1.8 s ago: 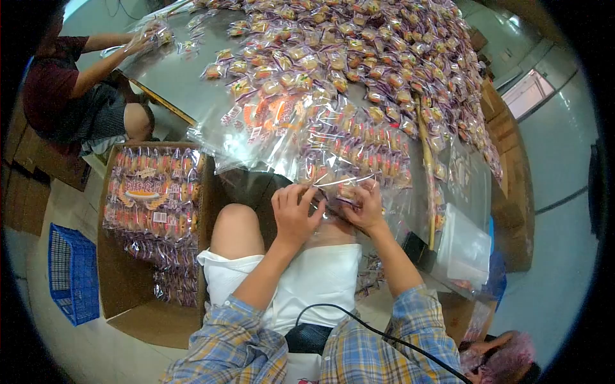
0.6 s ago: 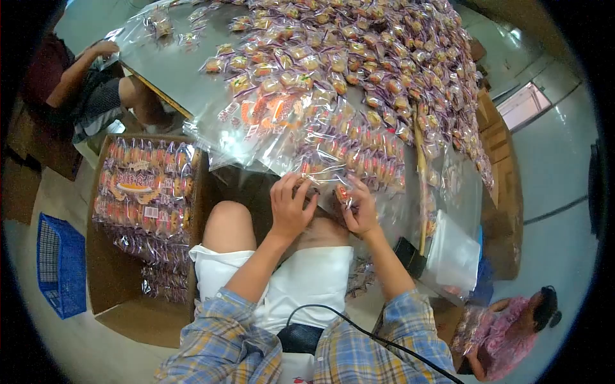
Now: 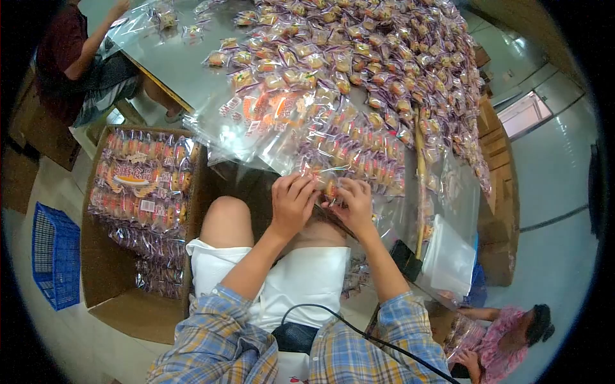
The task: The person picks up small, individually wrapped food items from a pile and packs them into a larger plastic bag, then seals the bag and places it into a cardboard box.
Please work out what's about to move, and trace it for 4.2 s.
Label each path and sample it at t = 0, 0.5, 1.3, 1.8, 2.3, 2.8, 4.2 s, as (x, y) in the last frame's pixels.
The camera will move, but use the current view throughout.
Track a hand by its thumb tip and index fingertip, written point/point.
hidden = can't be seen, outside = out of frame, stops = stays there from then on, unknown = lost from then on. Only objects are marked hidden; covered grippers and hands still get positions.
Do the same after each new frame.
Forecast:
large clear plastic bag of cakes: (350, 156) (349, 157) (349, 155) (350, 158) (353, 163) (358, 162) (360, 170)
small cake in purple-edged wrapper: (332, 192) (338, 199) (337, 200) (343, 192) (357, 202) (356, 203) (349, 210)
left hand: (312, 194)/(315, 181) (313, 202)/(323, 192) (313, 190)/(317, 181) (323, 204)/(329, 189) (321, 201)/(328, 187) (323, 202)/(336, 196) (327, 205)/(314, 192)
right hand: (331, 204)/(335, 188) (335, 209)/(334, 188) (338, 213)/(339, 189) (336, 196)/(345, 178) (351, 208)/(360, 194) (338, 211)/(358, 191) (335, 206)/(354, 188)

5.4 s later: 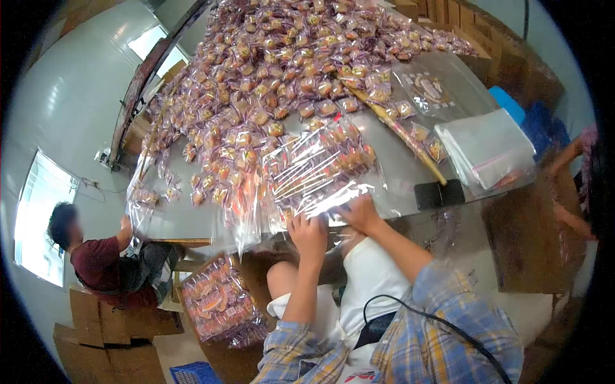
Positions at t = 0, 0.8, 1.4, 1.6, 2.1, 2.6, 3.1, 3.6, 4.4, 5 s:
left hand: (318, 216)/(316, 206) (324, 216)/(310, 201) (326, 212)/(300, 200) (329, 214)/(308, 200) (331, 217)/(317, 211) (342, 216)/(334, 197) (335, 214)/(327, 202) (334, 211)/(323, 202) (335, 214)/(321, 200) (330, 216)/(315, 203)
right hand: (330, 212)/(333, 197) (338, 208)/(340, 190) (344, 211)/(338, 192) (346, 208)/(340, 185) (348, 209)/(342, 187) (349, 207)/(344, 185) (339, 208)/(353, 188) (346, 203)/(351, 178) (346, 212)/(337, 185) (343, 209)/(338, 193)

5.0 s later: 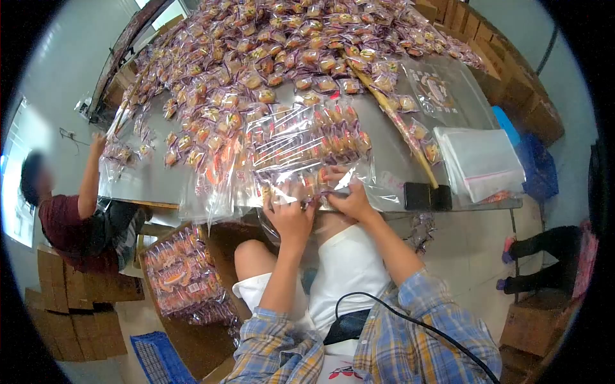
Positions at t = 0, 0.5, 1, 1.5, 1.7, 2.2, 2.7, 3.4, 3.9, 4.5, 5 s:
left hand: (313, 199)/(300, 183) (317, 198)/(306, 181) (291, 207)/(285, 190) (296, 207)/(289, 186) (294, 210)/(290, 189) (290, 209)/(282, 190) (279, 266)/(252, 251) (280, 242)/(263, 237) (274, 237)/(264, 235) (271, 229)/(266, 230) (277, 234)/(268, 237)
right hand: (328, 194)/(326, 176) (328, 194)/(328, 171) (315, 205)/(319, 177) (329, 202)/(329, 176) (339, 199)/(331, 179) (331, 198)/(330, 175) (370, 218)/(366, 214) (301, 100)/(313, 74) (301, 88)/(292, 65) (302, 78)/(295, 66) (358, 62)/(351, 65)

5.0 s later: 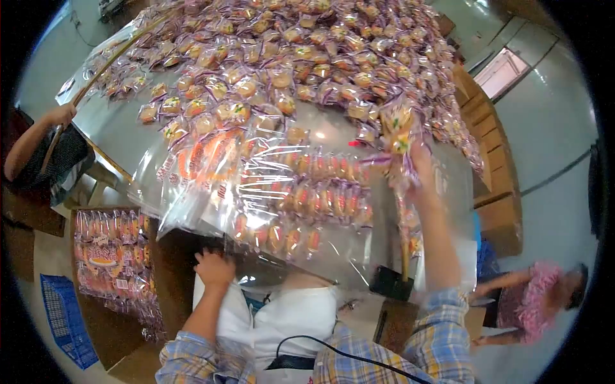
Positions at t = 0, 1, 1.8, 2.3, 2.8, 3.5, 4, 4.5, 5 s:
small cake in purple-edged wrapper: (396, 165) (289, 301) (328, 272) (330, 252) (333, 245) (345, 257) (331, 252) stops
small cake in purple-edged wrapper: (401, 142) (364, 303) (384, 221) (382, 218) (381, 218) (382, 217) (380, 217) (380, 225) (381, 233)
small cake in purple-edged wrapper: (396, 120) (350, 312) (368, 214) (367, 210) (367, 212) (366, 211) (366, 211) hidden hidden
small cake in purple-edged wrapper: (404, 115) (379, 302) (389, 215) hidden hidden hidden (382, 212) (387, 222) (387, 222)
left hand: (229, 257)/(217, 254) (294, 310)/(280, 290) (329, 280)/(326, 269) (332, 271)/(337, 257) (333, 262)/(339, 249) (347, 280)/(357, 268) (331, 270)/(329, 267) (329, 274)/(335, 265) (326, 276)/(333, 266)
right hand: (416, 143)/(402, 137) (379, 311)/(368, 292) (380, 219)/(391, 205) (376, 221)/(387, 206) (374, 220)/(386, 206) (375, 219)/(387, 205) (367, 226)/(388, 204) (355, 256)/(352, 241) (360, 243)/(355, 236)

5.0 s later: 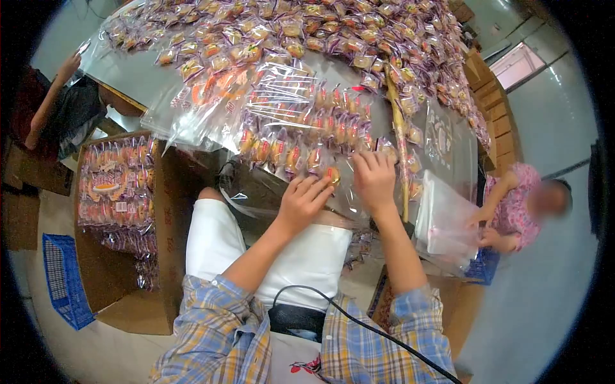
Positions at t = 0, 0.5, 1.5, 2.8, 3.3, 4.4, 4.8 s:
small cake in purple-edged wrapper: (331, 176) (337, 170) (313, 161) (323, 162) (327, 161) (329, 159) (331, 164)
small cake in purple-edged wrapper: (381, 164) (381, 171) (381, 171) (381, 171) (381, 171) (384, 176) (390, 188)
left hand: (324, 197)/(332, 185) (329, 182)/(332, 170) (288, 167)/(297, 148) (279, 170)/(286, 152) (304, 175)/(307, 148) (314, 174)/(320, 154) (315, 176)/(333, 159)
right hand: (359, 164)/(354, 154) (362, 183)/(364, 178) (312, 173)/(330, 160) (307, 178)/(331, 154) (319, 174)/(330, 157) (375, 190)/(381, 172) (383, 197)/(393, 174)

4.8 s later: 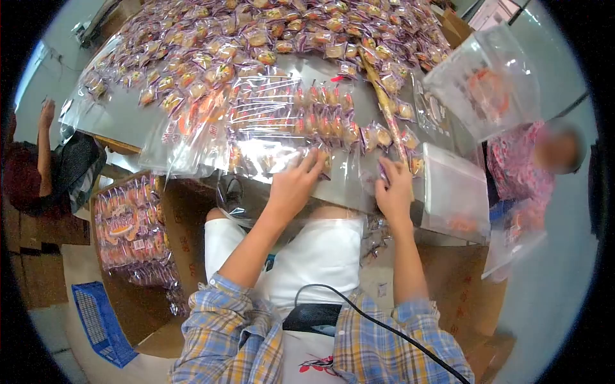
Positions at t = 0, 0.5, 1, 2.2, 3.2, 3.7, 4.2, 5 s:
small cake in purple-edged wrapper: (386, 171) (335, 193) (333, 165) hidden hidden hidden (327, 156) (327, 156)
small cake in purple-edged wrapper: (369, 138) (369, 138) (369, 138) (376, 141) (350, 186) (348, 182) (342, 167) (351, 161)
left hand: (310, 176)/(323, 157) (309, 173)/(318, 159) (309, 172)/(312, 158) (322, 177)/(331, 160) (319, 175)/(327, 156) (319, 175)/(328, 158) (317, 178)/(321, 154) (291, 172)/(297, 152)
right hand: (382, 181)/(386, 156) (328, 209)/(334, 193) (320, 173)/(326, 155) (371, 160)/(372, 134) (336, 191)/(356, 192) (344, 187)/(353, 176) (344, 181)/(352, 166) (345, 179)/(350, 160)

